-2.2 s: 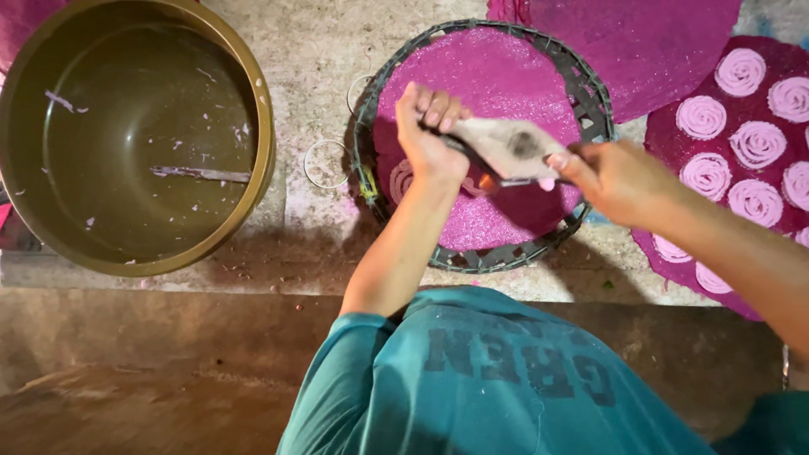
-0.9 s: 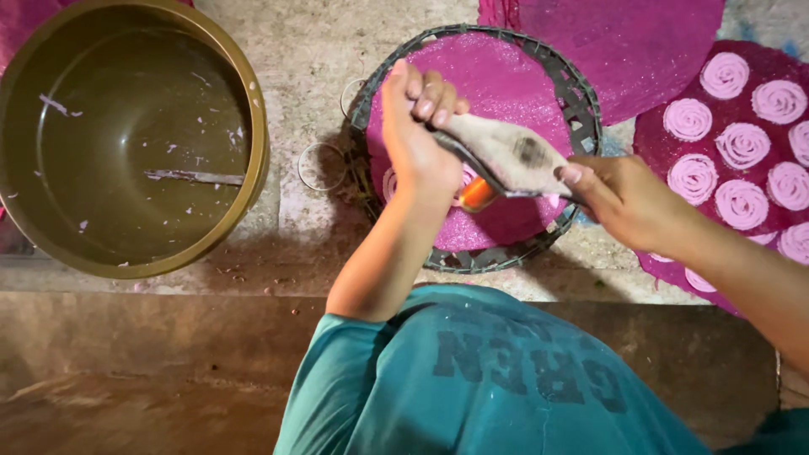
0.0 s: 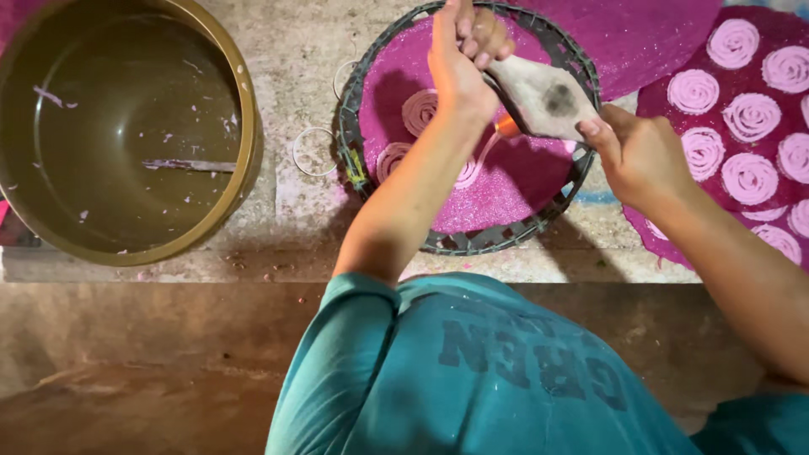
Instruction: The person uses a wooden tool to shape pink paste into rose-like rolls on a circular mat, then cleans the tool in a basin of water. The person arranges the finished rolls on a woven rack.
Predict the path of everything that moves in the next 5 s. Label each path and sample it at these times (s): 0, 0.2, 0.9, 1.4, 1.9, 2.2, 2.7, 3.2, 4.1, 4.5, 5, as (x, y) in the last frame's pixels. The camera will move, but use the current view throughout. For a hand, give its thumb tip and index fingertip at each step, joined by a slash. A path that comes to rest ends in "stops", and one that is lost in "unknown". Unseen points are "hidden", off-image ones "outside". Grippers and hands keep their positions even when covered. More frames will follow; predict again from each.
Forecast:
wooden press half with copper barrel: (512, 118) (516, 115) (599, 114) (572, 150) (177, 342) outside (7, 234) outside stops
wooden press half with white plunger: (551, 100) (557, 103) (649, 102) (616, 121) (54, 431) outside (82, 175) (64, 192) stops
wooden press half with brass barrel: hidden hidden hidden hidden outside outside outside outside outside (82, 263) (50, 267)
wooden press half with white plunger: hidden hidden hidden hidden outside outside outside outside outside (1, 248) (47, 290)
white plastic rings: (316, 150) (316, 150) (316, 150) (316, 150) (316, 150) (316, 150) (316, 150) (297, 70) (270, 29) (182, 183) (135, 213)
left hand: outside/(463, 31) (478, 82)/(487, 66) (431, 187)/(447, 151) (446, 195)/(451, 139) (331, 333)/(342, 320) (151, 363)/(165, 316) (176, 210)/(182, 196) (55, 250)/(51, 235) outside (83, 245)/(69, 235) (129, 281)/(114, 249)
right hand: (586, 119)/(597, 135) (590, 119)/(599, 151) (658, 156)/(618, 177) (624, 204)/(590, 215) (311, 324)/(317, 279) (118, 367)/(166, 351) (227, 146)/(246, 137) (293, 93)/(288, 82) (283, 42)/(267, 21) (177, 157)/(153, 141) (160, 266)/(150, 222)

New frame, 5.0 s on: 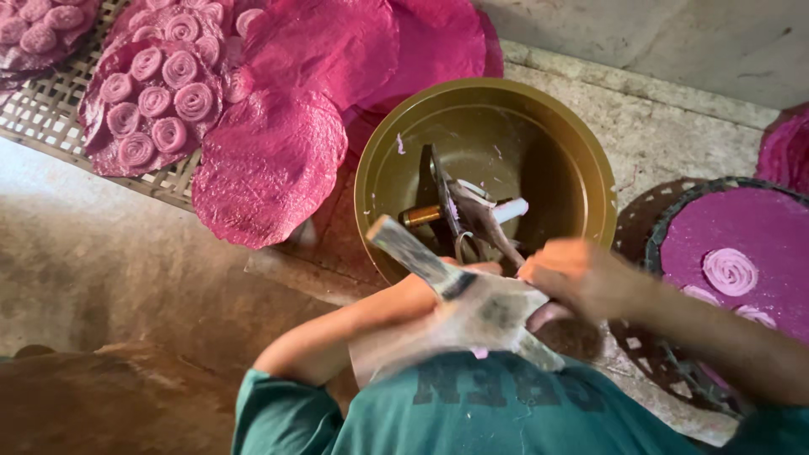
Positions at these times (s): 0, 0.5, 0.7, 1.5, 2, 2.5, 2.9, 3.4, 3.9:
wooden press half with brass barrel: (449, 281) (377, 213) (427, 189) (215, 337) stops
wooden press half with white plunger: (490, 313) (526, 250) (496, 161) (295, 297) stops
olive plastic basin: (485, 196) (485, 196) (485, 196) (509, 173) (236, 272) (249, 322) (228, 310) (192, 258) (150, 278)
dark green basin: hidden hidden hidden hidden hidden (118, 149) (118, 149) (103, 204) (45, 291)
left hand: (509, 326)/(528, 295) (419, 235)/(415, 225) (431, 218)/(426, 210) (420, 269)/(410, 232) (266, 380)/(259, 369) (276, 386)/(284, 383) (240, 374)/(248, 376) (209, 333)/(217, 335) (193, 328)/(198, 335)
right hand: (522, 320)/(517, 272) (572, 264)/(562, 267) (528, 180)/(543, 182) (615, 247)/(604, 241) (368, 269)/(363, 272) (278, 171)/(294, 193) (300, 143)/(309, 160) (306, 221)/(319, 221) (210, 265)/(214, 247)

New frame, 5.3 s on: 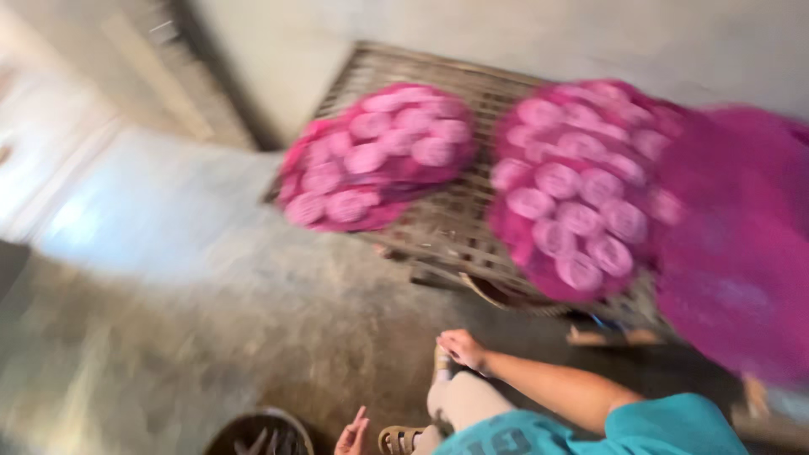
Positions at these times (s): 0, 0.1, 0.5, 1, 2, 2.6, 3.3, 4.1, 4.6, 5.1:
round magenta mats, small bunch: (740, 291) (740, 291) (740, 291) (671, 241) (717, 241) (680, 280) (807, 397) stops
round magenta mat with rolls: hidden hidden (460, 145) (460, 145) (460, 145) (460, 145) (460, 145) (483, 151) (491, 155) (417, 125)
left hand: (369, 391)/(372, 382) (369, 375)/(378, 362) (427, 308)/(430, 293) (495, 308)/(501, 294) (510, 325)/(508, 309) (522, 336)/(524, 317) (369, 233)/(349, 221) (450, 239)/(427, 206) (466, 222)/(452, 205) (336, 194)/(341, 195)
right hand: (431, 335)/(443, 349) (436, 342)/(440, 357) (649, 265)/(677, 249) (672, 211)/(680, 213) (744, 266)/(770, 267) (734, 316)/(796, 339) (777, 304)/(787, 296) (502, 158)/(491, 149) (512, 152)/(501, 157) (407, 115)/(401, 104)

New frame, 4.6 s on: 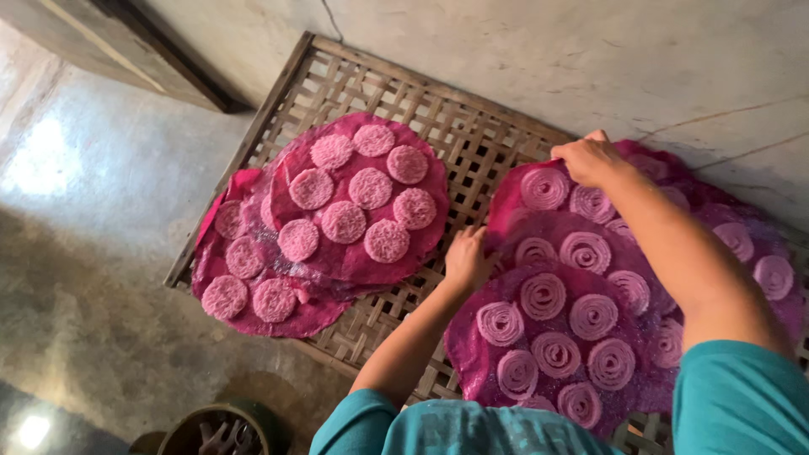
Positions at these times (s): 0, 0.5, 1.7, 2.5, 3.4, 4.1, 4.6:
round magenta mat with rolls: (546, 202) (465, 211) outside stops
pink spiral roll: (772, 277) (772, 277) outside (770, 243) stops
pink spiral roll: (733, 241) (733, 241) (721, 185) outside (747, 259) stops
peach-pink spiral roll: (729, 324) (729, 324) (729, 324) (762, 327) (746, 359) (758, 345) (737, 291)
pink spiral roll: (634, 243) (634, 243) (634, 243) (634, 243) (634, 243) (660, 234) (786, 385)
left hand: (501, 252)/(487, 230) (351, 222)/(358, 218) (725, 197)/(720, 171) (762, 314)/(787, 314) (758, 366)/(774, 359) (637, 216)/(628, 205) (801, 386)/(804, 374)
right hand: (571, 158)/(556, 160) (444, 123)/(438, 109) outside outside (795, 363)/(764, 380) (804, 364)/outside outside/(780, 367)

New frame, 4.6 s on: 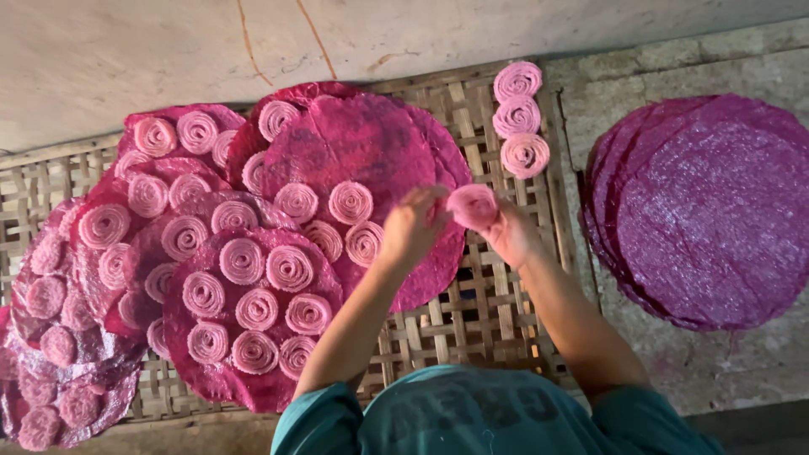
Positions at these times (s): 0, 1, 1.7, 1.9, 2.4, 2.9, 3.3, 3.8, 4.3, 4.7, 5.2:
pink spiral roll: (471, 206) (495, 185) stops
pink spiral roll: (350, 202) (476, 218) (498, 217) stops
peach-pink spiral roll: (364, 243) (337, 242) (462, 254) (473, 254) (524, 255) stops
pink spiral roll: (296, 202) (296, 202) (296, 202) (256, 213) (306, 214) (506, 262) (529, 257) (537, 297) stops
pink spiral roll: (321, 240) (321, 240) (321, 240) (321, 240) (321, 240) (321, 240) (355, 222) (517, 299) (540, 308) (545, 311) (553, 326)
left hand: (442, 206)/(442, 194) (335, 234)/(326, 213) (320, 222)/(314, 206) (261, 223)/(238, 202) (310, 213)/(305, 218) (296, 208)/(284, 184) (317, 214)/(310, 200) (462, 302)/(465, 284) (439, 292)/(441, 278) (420, 278)/(419, 259) (411, 266)/(411, 247)
right hand: (496, 194)/(478, 191) (481, 220)/(484, 212) (468, 255)/(464, 247) (482, 256)/(489, 239) (448, 259)/(447, 247) (501, 261)/(500, 255) (526, 259)/(546, 239) (525, 311)/(515, 299) (500, 312)/(504, 307) (498, 317)/(502, 311) (547, 317)/(557, 309)

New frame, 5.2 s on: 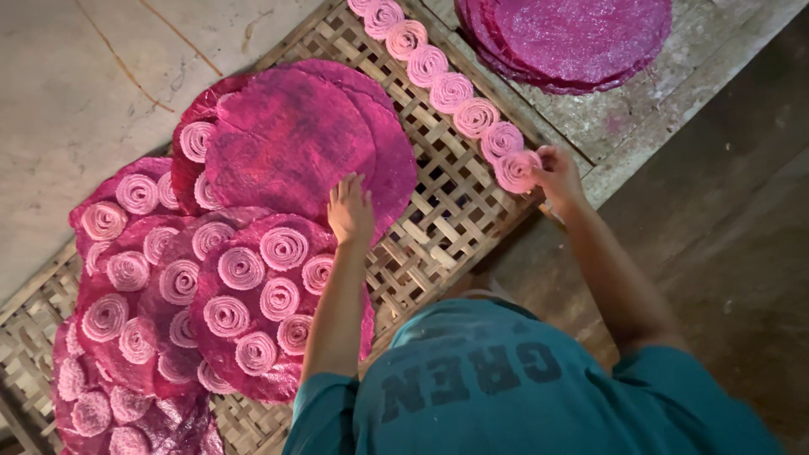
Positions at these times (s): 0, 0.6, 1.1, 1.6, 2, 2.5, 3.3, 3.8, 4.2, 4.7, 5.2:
round magenta mat: (291, 149) (278, 144) (378, 132) (444, 37) (444, 37) (444, 37) (444, 37) (444, 37) hidden hidden hidden
round magenta mat: (394, 162) (394, 162) (394, 162) (394, 162) (394, 162) (278, 97) (161, 115) (293, 70) (424, 26) outside outside
dark red round mat: (188, 159) (188, 159) (188, 159) (217, 186) (274, 209) (38, 219) stops
pink spiral roll: (517, 171) (499, 199) (499, 199) (499, 199) (499, 199) (499, 199) (499, 199) (499, 199) (499, 199) hidden hidden
pink spiral roll: hidden hidden (213, 144) (213, 144) (213, 144) (340, 66) outside outside stops
pink spiral roll: (197, 140) (197, 140) (197, 140) (197, 140) (197, 140) (197, 140) (197, 140) (197, 140) (197, 140) (271, 111) (368, 19)
left hand: (368, 191)/(359, 173) (349, 168)/(341, 166) (413, 180)/(401, 164) (297, 204)/(294, 203) (384, 239)/(382, 231) (243, 172)/(209, 170) (85, 152)/(85, 137) (171, 103)/(132, 87) (241, 111)/(231, 116) (263, 114)/(235, 112) (340, 79)/(314, 55)
right hand: (527, 164)/(534, 150) (433, 164)/(434, 153) (428, 92)/(437, 88) (570, 15)/outside (356, 149)/(346, 136) (330, 44)/(327, 44) (262, 41)/outside unknown

